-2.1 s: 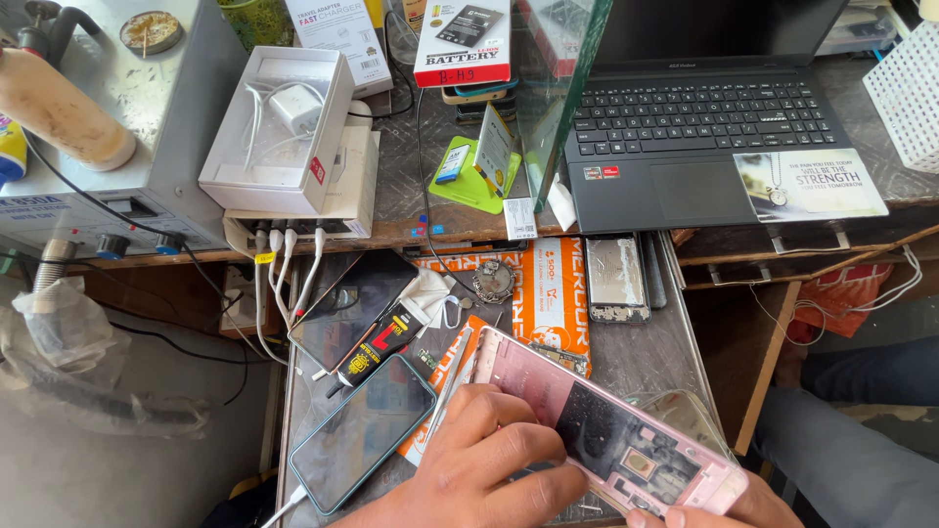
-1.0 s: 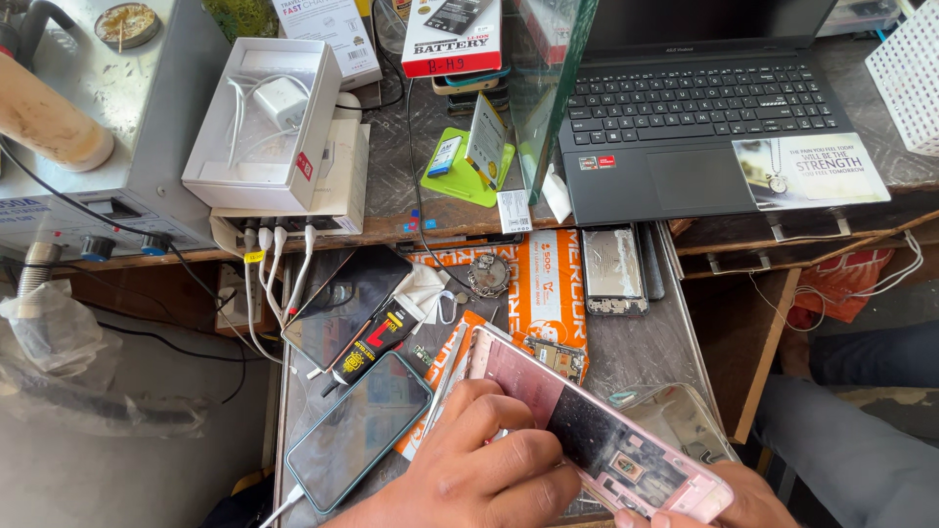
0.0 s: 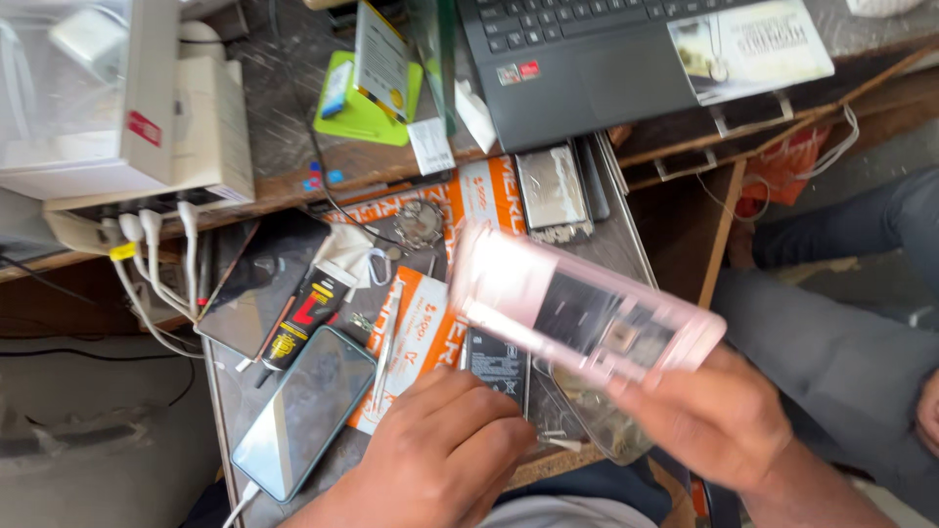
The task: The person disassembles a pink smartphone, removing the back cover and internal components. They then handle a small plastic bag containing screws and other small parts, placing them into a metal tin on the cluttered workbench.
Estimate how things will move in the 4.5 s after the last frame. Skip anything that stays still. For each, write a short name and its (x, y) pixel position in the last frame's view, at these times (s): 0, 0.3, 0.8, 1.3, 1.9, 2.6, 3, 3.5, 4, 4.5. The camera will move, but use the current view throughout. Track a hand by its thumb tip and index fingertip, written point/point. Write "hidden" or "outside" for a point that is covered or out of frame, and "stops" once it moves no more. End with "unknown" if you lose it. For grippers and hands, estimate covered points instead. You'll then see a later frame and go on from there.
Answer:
pink phone back cover: (584, 311) (629, 275) (632, 275) (628, 275) (590, 304) (517, 373) (521, 375) (545, 374) (539, 383) (536, 386)
left hand: (508, 455)/(519, 436) (522, 449)/(524, 440) (541, 446)/(536, 441) (535, 433)/(533, 426) (548, 454)/(549, 433) (522, 468)/(532, 436) (521, 478)/(542, 438) (511, 475)/(532, 437) (527, 480)/(548, 457) (535, 490)/(559, 463)
right hand: (627, 400)/(626, 384) (649, 345)/(654, 350) (647, 346)/(657, 351) (648, 349)/(656, 356) (630, 372)/(639, 378) (579, 437)/(586, 439) (581, 429)/(582, 436) (598, 437)/(603, 446) (590, 439)/(595, 450) (586, 439)/(591, 456)

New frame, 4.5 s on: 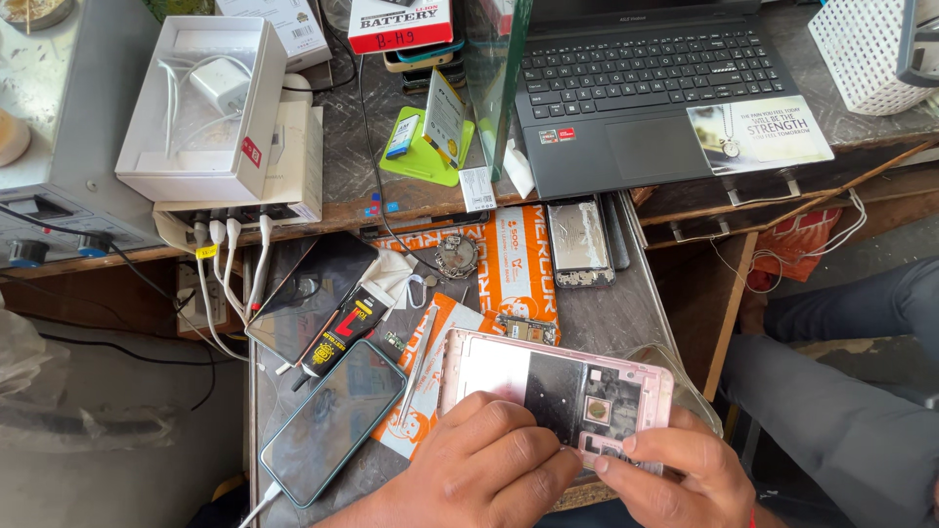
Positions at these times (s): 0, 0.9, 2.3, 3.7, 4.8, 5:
pink phone back cover: (556, 396) (556, 395) (530, 392) (511, 367) (510, 361) (509, 360)
left hand: (551, 485)/(575, 456) (547, 477)/(562, 447) (527, 449)/(546, 425) (532, 454)/(540, 414) (529, 449)/(548, 404) (531, 445)/(546, 400)
right hand: (596, 454)/(601, 464) (603, 469)/(614, 469) (566, 454)/(583, 435) (583, 428)/(577, 418) (584, 403)/(576, 399) (583, 402)/(572, 398)

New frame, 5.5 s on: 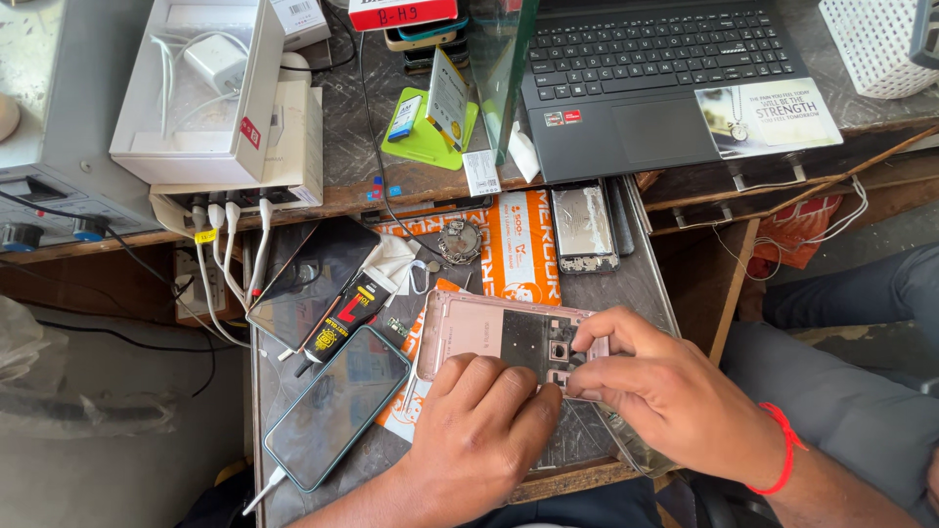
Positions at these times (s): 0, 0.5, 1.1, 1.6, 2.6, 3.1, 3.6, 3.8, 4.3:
pink phone back cover: (514, 343) (506, 345) (502, 346) (501, 351) (546, 357) (540, 368) (534, 375) (533, 379) (526, 380)
left hand: (541, 430)/(553, 390) (533, 427)/(548, 381) (530, 419)/(540, 383) (529, 419)/(539, 377) (540, 445)/(560, 403) (545, 442)/(561, 404) (543, 442)/(562, 421) (541, 441)/(563, 430) (534, 453)/(552, 432)
right hand: (596, 402)/(580, 391) (586, 417)/(573, 401) (582, 406)/(577, 390) (580, 402)/(572, 389) (597, 425)/(602, 416) (589, 431)/(606, 409) (594, 433)/(608, 421) (597, 430)/(609, 427) (588, 442)/(603, 416)

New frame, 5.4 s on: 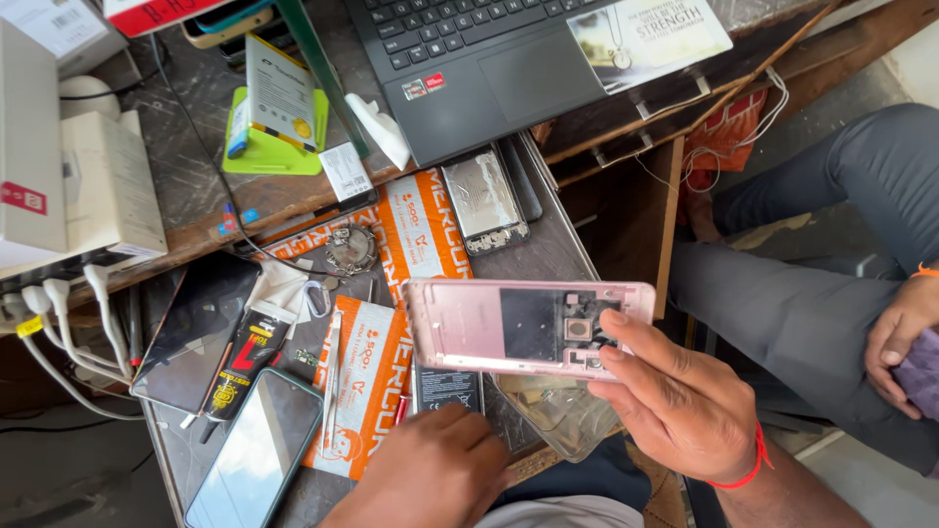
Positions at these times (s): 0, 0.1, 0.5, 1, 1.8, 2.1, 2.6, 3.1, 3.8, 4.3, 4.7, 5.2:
pink phone back cover: (528, 329) (524, 337) (458, 364) (383, 353) (363, 363) (363, 360) (363, 360) (361, 363) (374, 353) (386, 346) stops
clear zip bag with red strip: hidden hidden hidden hidden hidden hidden hidden hidden (592, 352) (601, 295) (628, 315) (627, 298)
left hand: (500, 479)/(475, 467) (489, 459)/(452, 447) (399, 398)/(360, 336) (335, 396)/(280, 358) (316, 400)/(264, 364) (315, 396)/(265, 359) (314, 399)/(266, 362) (309, 405)/(257, 363) (324, 395)/(276, 347) (337, 382)/(291, 339) stops
right hand: (591, 384)/(610, 347) (592, 392)/(610, 351) (572, 410)/(579, 364) (557, 405)/(562, 401) (563, 396)/(565, 385) (574, 396)/(553, 363) (564, 425)/(545, 398) (627, 429)/(611, 400) (638, 328)/(623, 281) (649, 287)/(628, 291) (669, 300)/(673, 290) (655, 287)/(656, 273)

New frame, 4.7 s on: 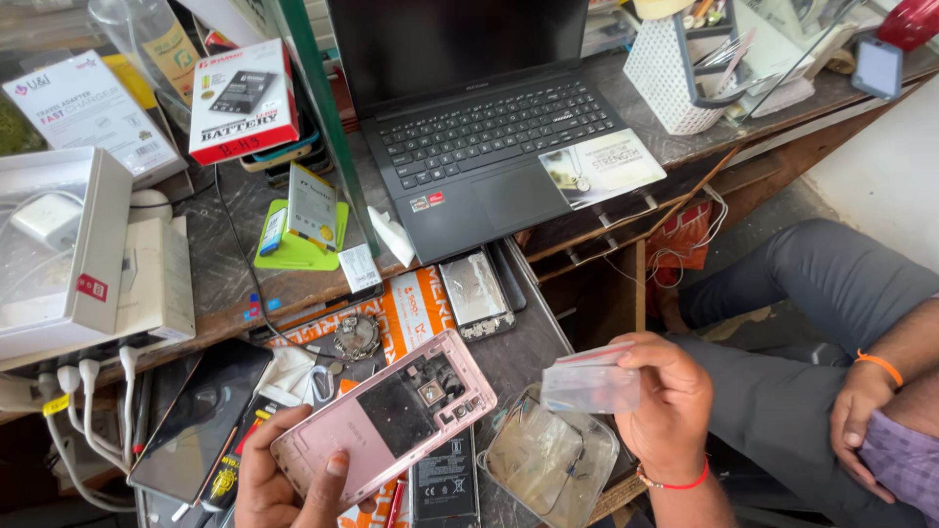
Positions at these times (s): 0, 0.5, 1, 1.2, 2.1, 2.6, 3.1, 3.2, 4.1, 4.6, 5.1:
clear zip bag with red strip: (590, 383) (589, 369) (499, 352) stops
crumpled clear plastic bag: hidden hidden hidden hidden (582, 392) (535, 357) (520, 374) (520, 374) hidden hidden hidden
right hand: (622, 369)/(624, 361) (611, 359)/(611, 347) (575, 417)/(555, 403) (555, 466)/(546, 451) (625, 374)/(617, 367) (555, 344)/(551, 335) (551, 479)/(553, 475) (545, 478)/(549, 476) (548, 380)/(540, 361) (542, 461)/(543, 456) (541, 466)/(546, 460)

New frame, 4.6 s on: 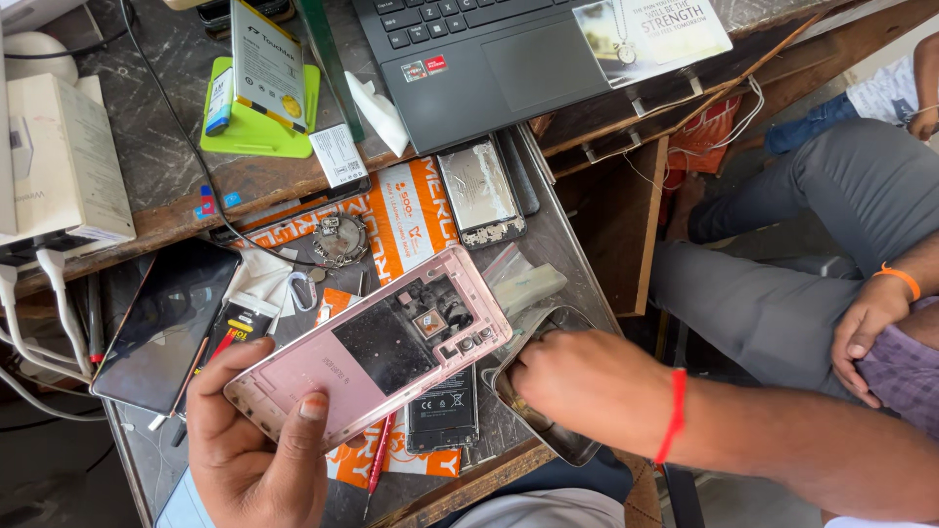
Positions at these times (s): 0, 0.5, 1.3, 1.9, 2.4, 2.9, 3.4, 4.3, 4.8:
small zip bag of screws and parts: hidden hidden (562, 340) (567, 345) (581, 344) (583, 341) (580, 337) (545, 304) (513, 301)
left hand: (319, 399)/(261, 352) (321, 398)/(262, 353) (328, 389)/(274, 340) (328, 392)/(276, 340) (329, 394)/(276, 342) (329, 393)/(279, 344) (332, 392)/(280, 341) (316, 394)/(258, 357) (310, 395)/(253, 356)
right hand: (552, 392)/(553, 386) (550, 396)/(557, 390) (583, 347)/(575, 324) (584, 358)/(580, 326) (588, 365)/(587, 319) (592, 371)/(596, 317) (592, 372)/(596, 321) (571, 328)/(559, 291) (603, 380)/(591, 350)

